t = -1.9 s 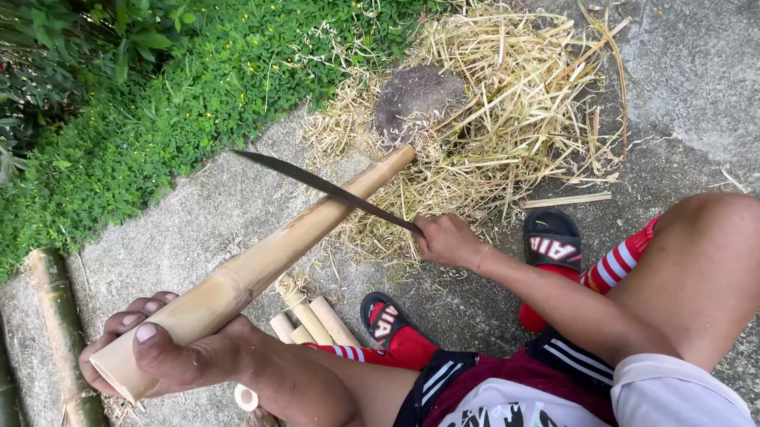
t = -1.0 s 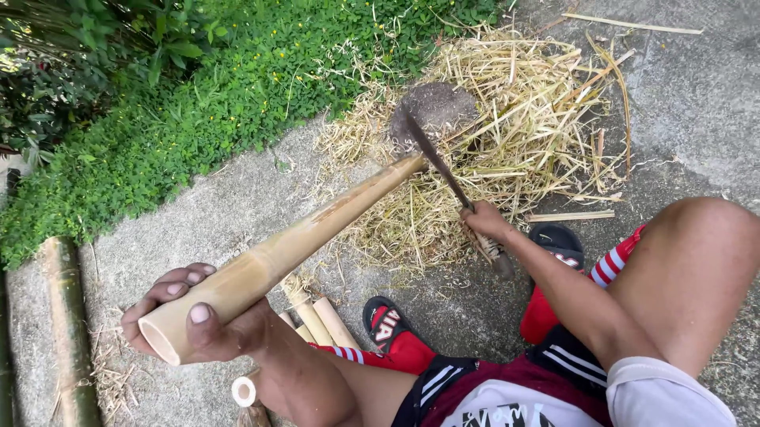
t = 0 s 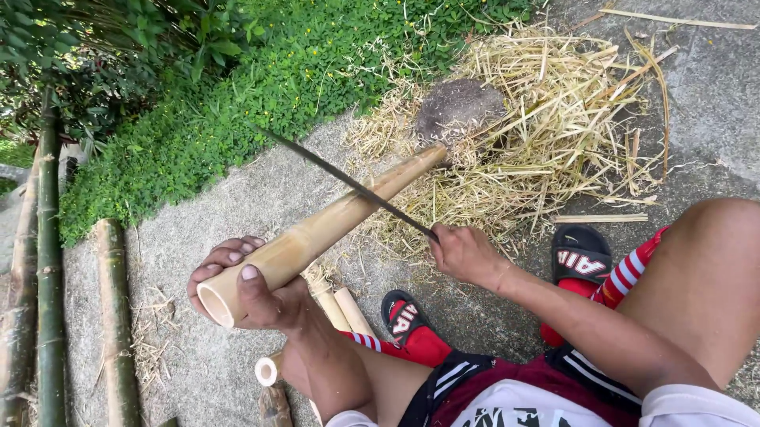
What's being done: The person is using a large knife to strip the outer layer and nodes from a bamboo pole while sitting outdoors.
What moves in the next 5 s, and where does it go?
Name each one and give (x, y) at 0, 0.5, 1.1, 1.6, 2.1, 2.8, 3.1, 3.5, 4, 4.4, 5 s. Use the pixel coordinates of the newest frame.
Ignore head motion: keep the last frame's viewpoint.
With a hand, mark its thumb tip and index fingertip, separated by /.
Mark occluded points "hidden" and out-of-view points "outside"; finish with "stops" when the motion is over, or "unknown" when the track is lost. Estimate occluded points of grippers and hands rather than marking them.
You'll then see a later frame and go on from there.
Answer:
peeled bamboo pole: (321, 229) (326, 233) (322, 230) (317, 227) (314, 233) (310, 238) (308, 238) (314, 235) stops
large dark-bladed knife: (366, 193) (311, 241) (343, 211) (390, 183) (441, 182) (400, 187) (468, 187) (322, 228) (433, 176) (327, 204) (387, 183)
left hand: (247, 273)/(208, 276) (257, 279)/(219, 275) (247, 276)/(209, 274) (235, 278)/(195, 275) (227, 281)/(188, 279) (221, 278)/(182, 277) (220, 279)/(183, 280) (230, 280)/(188, 283) (226, 276)/(178, 282) (232, 268)/(193, 271) (227, 269)/(190, 275)
right hand: (436, 242)/(443, 245) (414, 281)/(419, 272) (431, 256)/(433, 251) (448, 221)/(454, 227) (469, 213)/(472, 222) (453, 229)/(457, 231) (488, 218)/(490, 225) (419, 273)/(424, 263) (463, 213)/(467, 220) (416, 259)/(423, 254) (444, 227)/(448, 230)

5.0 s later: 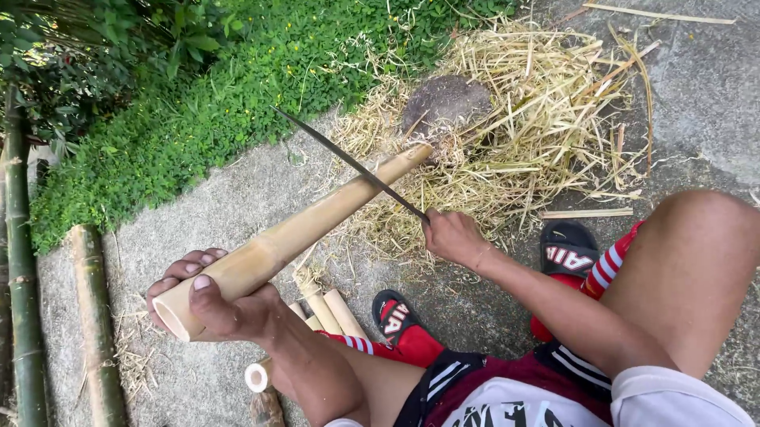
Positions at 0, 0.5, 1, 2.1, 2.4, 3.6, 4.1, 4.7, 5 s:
peeled bamboo pole: (290, 237) (290, 236) (284, 240) (276, 237) (279, 234) (267, 240) (272, 235) (263, 245) (266, 249)
large dark-bladed knife: (370, 178) (397, 174) (398, 174) (393, 171) (447, 173) (449, 176) (421, 161) (417, 170) (449, 181)
left hand: (202, 284)/(163, 292) (191, 282)/(153, 292) (183, 280)/(142, 290) (175, 283)/(138, 288) (169, 287)/(133, 294) (151, 296)/(119, 294) (150, 292)/(129, 294) stops
right hand: (431, 221)/(435, 223) (441, 216)/(442, 219) (446, 215)/(446, 217) (446, 210)/(450, 214) (462, 207)/(463, 212) (463, 205)/(464, 211) (456, 205)/(456, 208) (451, 210)/(452, 215) (463, 209)/(463, 219)

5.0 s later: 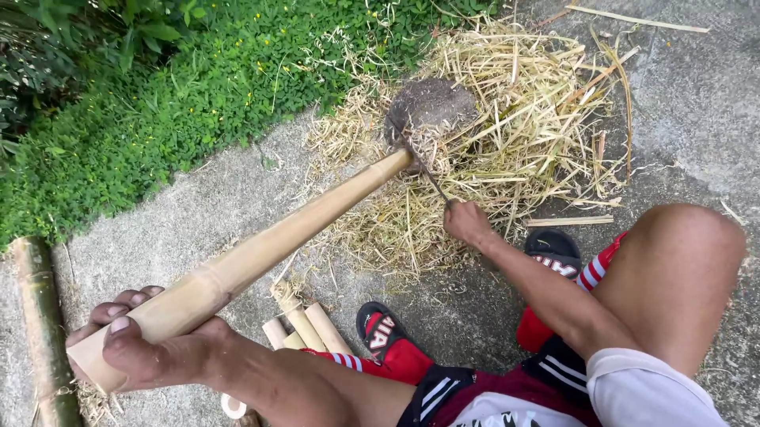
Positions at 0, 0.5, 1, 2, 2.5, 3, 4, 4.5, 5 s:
peeled bamboo pole: (247, 261) (244, 252) (243, 250) (277, 257) stops
large dark-bladed knife: (433, 181) (431, 180) (434, 177) (373, 201) (306, 223) (285, 233) (311, 212) (295, 229) (285, 230)
left hand: (118, 317)/(94, 323) (116, 314)/(87, 319) (122, 311)/(88, 315) (191, 317)/(134, 318) (194, 312)/(133, 322) (190, 309)/(126, 324) (182, 304)/(126, 321) (184, 304)/(121, 323) (177, 308)/(116, 324)
right hand: (448, 209)/(447, 219) (444, 206)/(445, 212) (451, 200)/(454, 206) (407, 240)/(409, 242) (392, 261)/(399, 260) (385, 279)/(387, 273) (391, 255)/(395, 253) (390, 260)/(392, 258) (393, 258)/(397, 255)

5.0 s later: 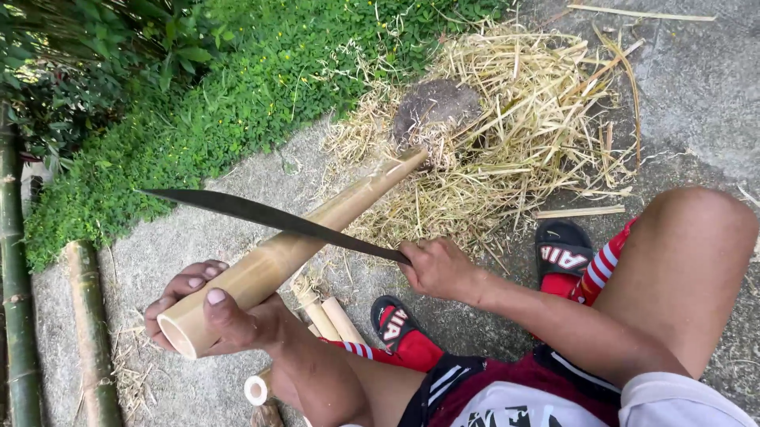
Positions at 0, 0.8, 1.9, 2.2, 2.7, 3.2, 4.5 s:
peeled bamboo pole: (292, 248) (288, 246) (279, 247) (271, 247) (269, 244) (298, 208) (369, 97)
large dark-bladed knife: (304, 228) (407, 170) (449, 184) (447, 189) (445, 187) (318, 135) (393, 109)
left hand: (208, 288)/(154, 303) (190, 292)/(141, 310) (175, 290)/(125, 311) (166, 286)/(131, 300) (158, 278)/(116, 295) (264, 219)/(189, 208) (304, 379)/(298, 386)
right hand: (406, 255)/(410, 252) (449, 208)/(452, 216) (466, 213)/(464, 217) (463, 213)/(463, 221) (462, 214)/(462, 224) (345, 227)/(355, 164) (361, 149)/(374, 111)

